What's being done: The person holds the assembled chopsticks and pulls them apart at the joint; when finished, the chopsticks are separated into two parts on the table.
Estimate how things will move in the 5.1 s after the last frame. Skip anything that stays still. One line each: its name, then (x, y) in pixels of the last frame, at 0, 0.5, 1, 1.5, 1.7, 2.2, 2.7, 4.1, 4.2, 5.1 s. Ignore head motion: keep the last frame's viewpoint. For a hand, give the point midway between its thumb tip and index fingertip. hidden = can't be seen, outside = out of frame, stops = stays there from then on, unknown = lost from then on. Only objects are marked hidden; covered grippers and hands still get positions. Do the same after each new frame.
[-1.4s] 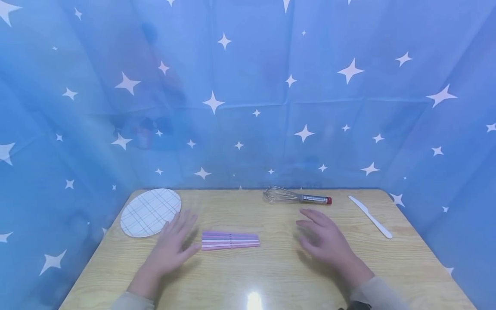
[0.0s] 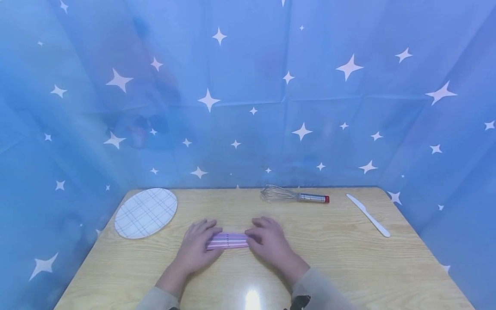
pink chopstick handle half: (220, 234) (220, 234) (219, 234) (219, 234) (219, 233) (217, 231) (219, 233) (256, 238) (260, 237) (282, 227)
pink chopstick tip half: (240, 235) (240, 235) (240, 238) (244, 234) (245, 234) (244, 230) (245, 232) (278, 235) (282, 235) (302, 225)
left hand: (228, 239) (228, 239) (229, 240) (225, 235) (223, 234) (221, 233) (223, 234) (256, 237) (260, 237) (278, 227)
right hand: (252, 237) (252, 240) (253, 240) (258, 234) (258, 232) (260, 231) (256, 233) (289, 237) (293, 236) (311, 227)

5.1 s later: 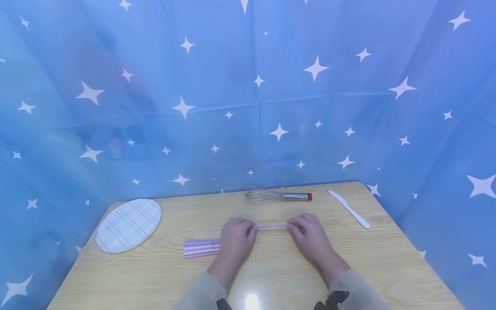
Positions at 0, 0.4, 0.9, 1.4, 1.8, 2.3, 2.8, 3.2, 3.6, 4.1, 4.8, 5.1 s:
left hand: (262, 227) (264, 227) (263, 227) (261, 228) (260, 227) (260, 228) (259, 227) (260, 227) (262, 224) (264, 225) (253, 228) (242, 229)
right hand: (294, 225) (295, 226) (295, 226) (297, 226) (301, 225) (303, 224) (302, 224) (303, 224) (301, 223) (287, 227) (273, 232) (264, 234)

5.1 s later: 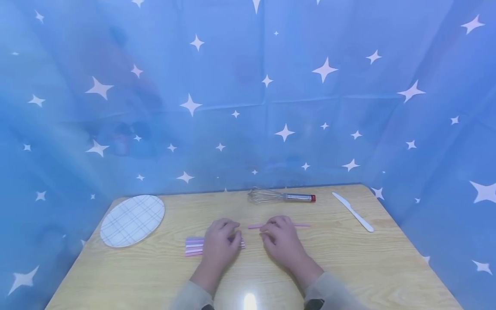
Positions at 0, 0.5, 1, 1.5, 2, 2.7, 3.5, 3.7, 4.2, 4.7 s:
purple chopstick handle half: (198, 239) (198, 239) (198, 239) (198, 239) (198, 239) (205, 243) (203, 240) (204, 240) (207, 239) (211, 241)
left hand: (246, 228) (224, 233) (214, 240) (221, 243) (221, 244) (220, 245) (214, 239) (214, 239) (217, 238) (223, 240)
right hand: (267, 234) (247, 240) (234, 239) (235, 241) (234, 244) (235, 245) (235, 238) (234, 238) (236, 237) (239, 241)

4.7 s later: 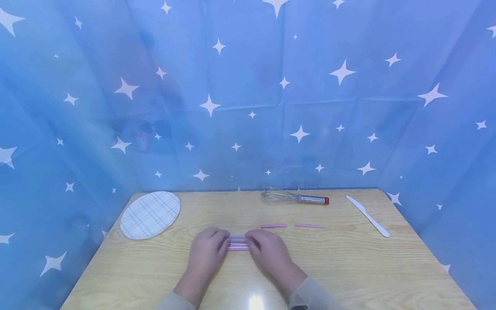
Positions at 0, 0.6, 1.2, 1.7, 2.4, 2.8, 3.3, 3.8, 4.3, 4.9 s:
purple chopstick handle half: (229, 236) (236, 239) (237, 240) (251, 239) (276, 232) (279, 228) (281, 228) (281, 224) (283, 223) (276, 224)
purple chopstick tip half: (247, 237) (258, 240) (264, 241) (293, 235) (310, 231) (309, 229) stops
left hand: (236, 238) (246, 240) (247, 241) (260, 240) (284, 234) (287, 229) (287, 228) (289, 226) (290, 224) (282, 226)
right hand: (252, 239) (263, 243) (273, 242) (301, 237) (318, 233) (317, 231) (316, 228) (317, 226) (317, 225) (304, 226)

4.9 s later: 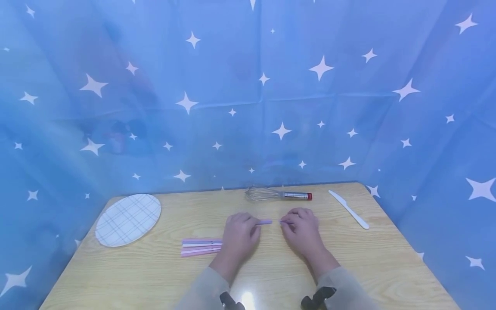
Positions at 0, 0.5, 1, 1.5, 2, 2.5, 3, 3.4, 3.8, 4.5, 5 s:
light pink chopstick handle half: (197, 241) (197, 241) (197, 241) (197, 241) (198, 242) (200, 239) (201, 237) (205, 237) (210, 238) (231, 241) (248, 237)
light pink chopstick tip half: hidden (228, 241) (228, 241) (228, 241) (227, 242) (230, 238) (230, 235) (233, 235) (238, 236) (258, 239) (274, 236)
left hand: (266, 224) (231, 232) (215, 235) (215, 241) (215, 242) (212, 236) (212, 237) (215, 236) (218, 238) (237, 241) (253, 238)
right hand: (288, 223) (256, 231) (242, 237) (237, 242) (238, 242) (242, 238) (239, 237) (241, 238) (246, 239) (267, 240) (284, 238)

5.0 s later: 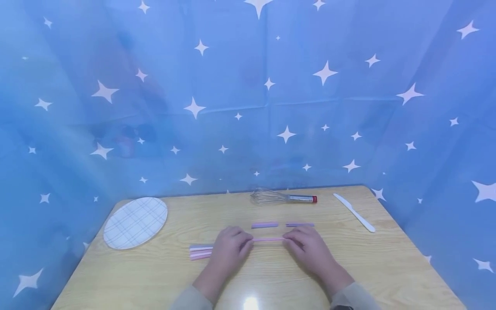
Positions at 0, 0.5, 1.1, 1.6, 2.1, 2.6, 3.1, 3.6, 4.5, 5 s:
light pink chopstick handle half: (256, 239) (268, 234) (268, 231) (267, 229) stops
light pink chopstick tip half: (281, 239) (293, 233) (300, 230) stops
left hand: (259, 241) (272, 234) (273, 230) (270, 231) (271, 228) (271, 227) (270, 224) (260, 226) (211, 237) (211, 241)
right hand: (290, 241) (304, 235) (310, 230) (312, 229) (312, 228) (313, 227) (309, 226) (279, 233) (231, 247) (225, 245)

